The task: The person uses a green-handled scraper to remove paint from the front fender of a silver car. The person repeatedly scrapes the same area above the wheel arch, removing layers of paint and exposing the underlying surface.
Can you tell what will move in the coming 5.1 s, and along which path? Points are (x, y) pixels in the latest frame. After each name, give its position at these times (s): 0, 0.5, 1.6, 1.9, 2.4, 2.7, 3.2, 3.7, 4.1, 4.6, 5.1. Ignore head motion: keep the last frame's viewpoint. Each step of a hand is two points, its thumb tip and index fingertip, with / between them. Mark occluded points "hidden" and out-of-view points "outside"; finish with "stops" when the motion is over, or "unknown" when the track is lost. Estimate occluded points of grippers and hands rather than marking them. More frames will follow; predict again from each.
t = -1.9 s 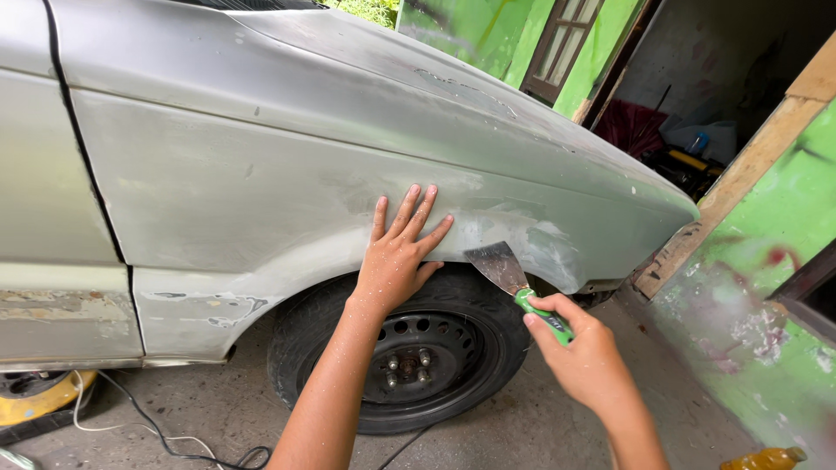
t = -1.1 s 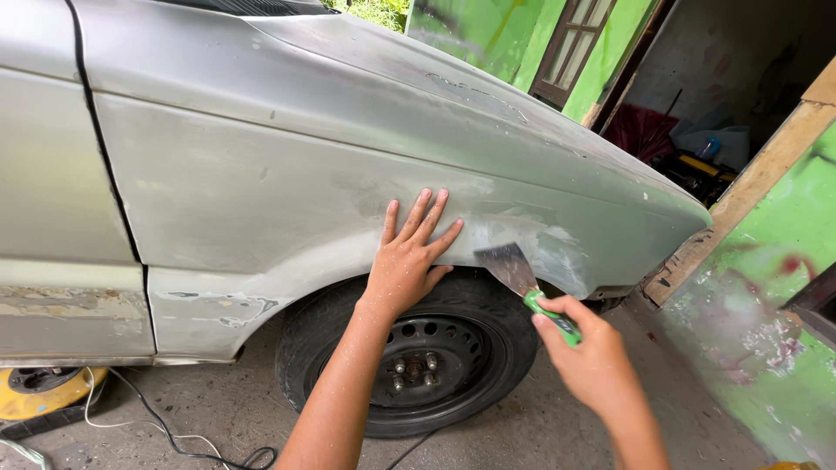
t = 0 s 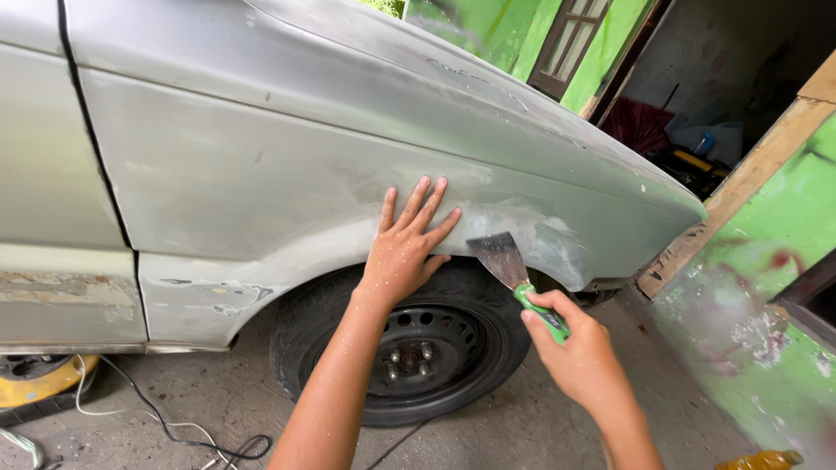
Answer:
green-handled scraper: (521, 287) (519, 280) (525, 276) (527, 277) (524, 271) (527, 275) (529, 270) (539, 285) (540, 295) (522, 299) (524, 299)
right hand: (530, 317)/(524, 309) (526, 312)/(523, 301) (530, 302)/(526, 297) (536, 303)/(529, 301) (525, 301)/(524, 298) (528, 302)/(524, 296) (529, 298)/(525, 290) (542, 319)/(537, 300) (547, 324)/(546, 309) (526, 334)/(518, 317) (529, 331)/(521, 318)

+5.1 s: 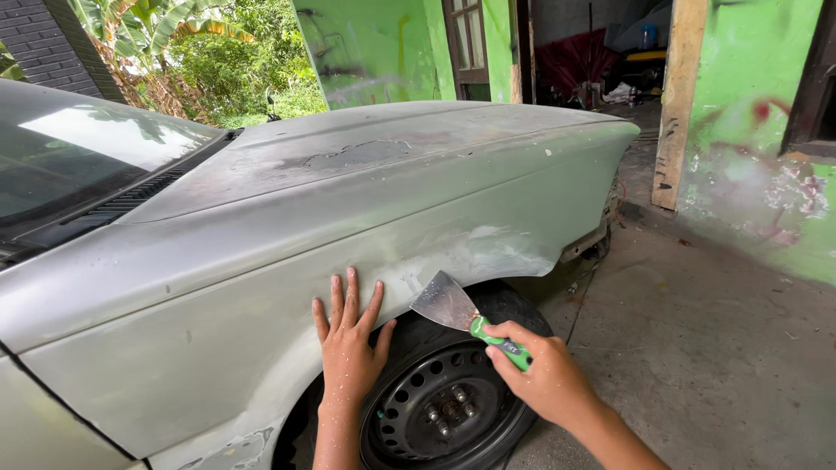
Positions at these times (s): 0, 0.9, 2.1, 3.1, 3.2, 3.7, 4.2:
green-handled scraper: (474, 324) (464, 326) (456, 333) (453, 335) (451, 332) (444, 334) (440, 327)
right hand: (491, 352)/(483, 341) (480, 355)/(473, 344) (470, 368)/(466, 355) (466, 368)/(462, 357) (463, 360)/(460, 351) (454, 364)/(449, 351) (450, 358)/(449, 349)

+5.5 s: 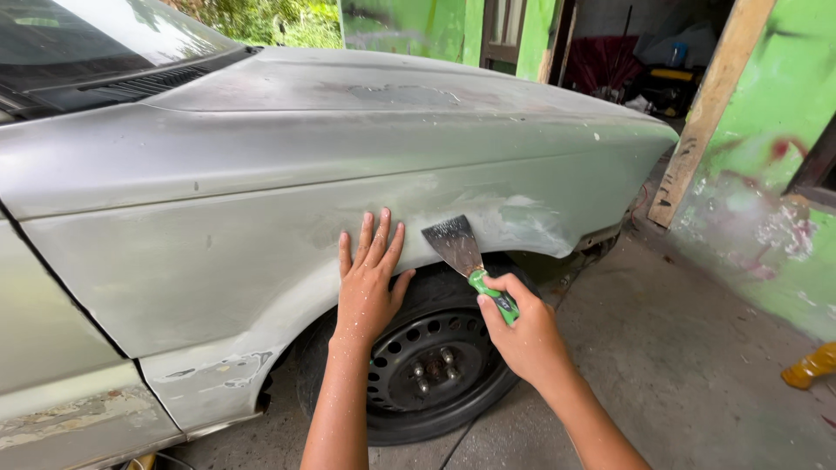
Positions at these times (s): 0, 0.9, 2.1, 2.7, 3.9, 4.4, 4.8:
left hand: (410, 269)/(403, 224) (475, 271)/(482, 250) (472, 262)/(472, 238) (471, 257)/(474, 232) (459, 262)/(461, 235) (459, 258)/(462, 232) (456, 266)/(463, 238)
right hand: (484, 299)/(480, 297) (492, 294)/(489, 291) (495, 298)/(493, 284) (492, 296)/(487, 282) (480, 302)/(479, 291) (481, 294)/(476, 283) (476, 303)/(472, 293)

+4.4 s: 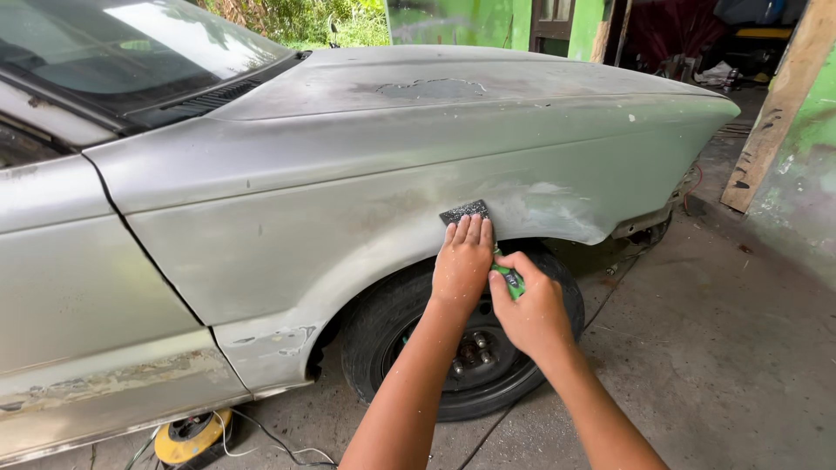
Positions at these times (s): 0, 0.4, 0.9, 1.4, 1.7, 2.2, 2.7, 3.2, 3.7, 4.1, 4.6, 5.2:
green-handled scraper: (491, 253) (489, 258) (491, 252) (485, 254) (493, 251) (494, 249) (489, 261) (484, 253) (481, 258) (482, 257) (481, 260) (474, 259)
left hand: (485, 244)/(488, 219) (482, 251)/(489, 224) (484, 243)/(492, 215) (484, 250)/(489, 216) (491, 238)/(500, 211) (490, 236)/(500, 208) (486, 247)/(493, 222) (480, 241)/(484, 215) (475, 247)/(480, 220) (472, 245)/(480, 219) (471, 251)/(476, 224) (468, 248)/(474, 224)
right hand: (497, 277)/(493, 267) (493, 286)/(491, 277) (494, 280)/(491, 272) (488, 281)/(487, 274) (499, 278)/(495, 275) (499, 275)/(496, 270) (496, 288)/(498, 281) (487, 280)/(489, 270) (483, 283)/(483, 273) (487, 281)/(485, 271) (483, 286)/(482, 277) (478, 283)/(475, 275)

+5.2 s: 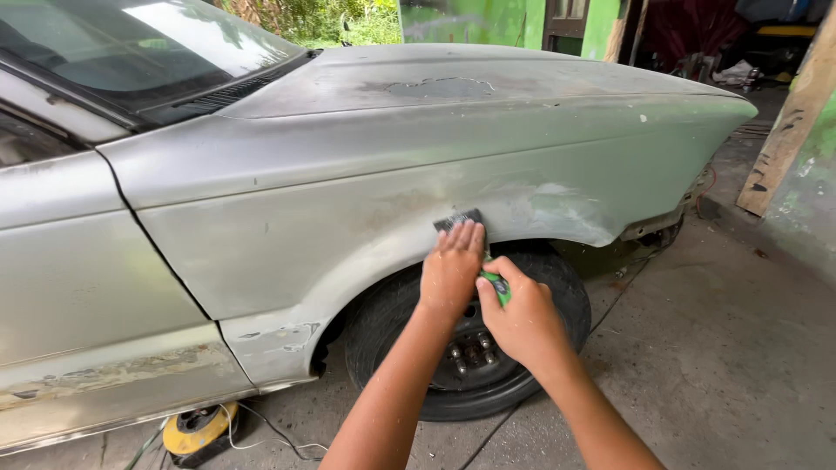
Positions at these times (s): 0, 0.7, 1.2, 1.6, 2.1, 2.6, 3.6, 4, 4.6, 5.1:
green-handled scraper: (479, 260) (477, 264) (477, 268) (473, 252) (480, 257) (483, 267) (509, 342) (506, 350) (487, 340) (561, 284)
left hand: (474, 249)/(481, 225) (470, 249)/(478, 222) (474, 252)/(480, 226) (465, 232)/(473, 205) (470, 240)/(482, 215) (472, 258)/(483, 229) (456, 373)/(438, 365) (478, 348)/(475, 314) (467, 319)/(470, 328) (454, 313)/(446, 293)
right hand: (483, 284)/(480, 276) (478, 289)/(476, 285) (476, 298)/(474, 292) (472, 281)/(475, 272) (478, 285)/(478, 277) (484, 302)/(484, 288) (529, 364)/(527, 346) (537, 374)/(527, 351) (499, 349)/(492, 332) (602, 277)/(617, 252)

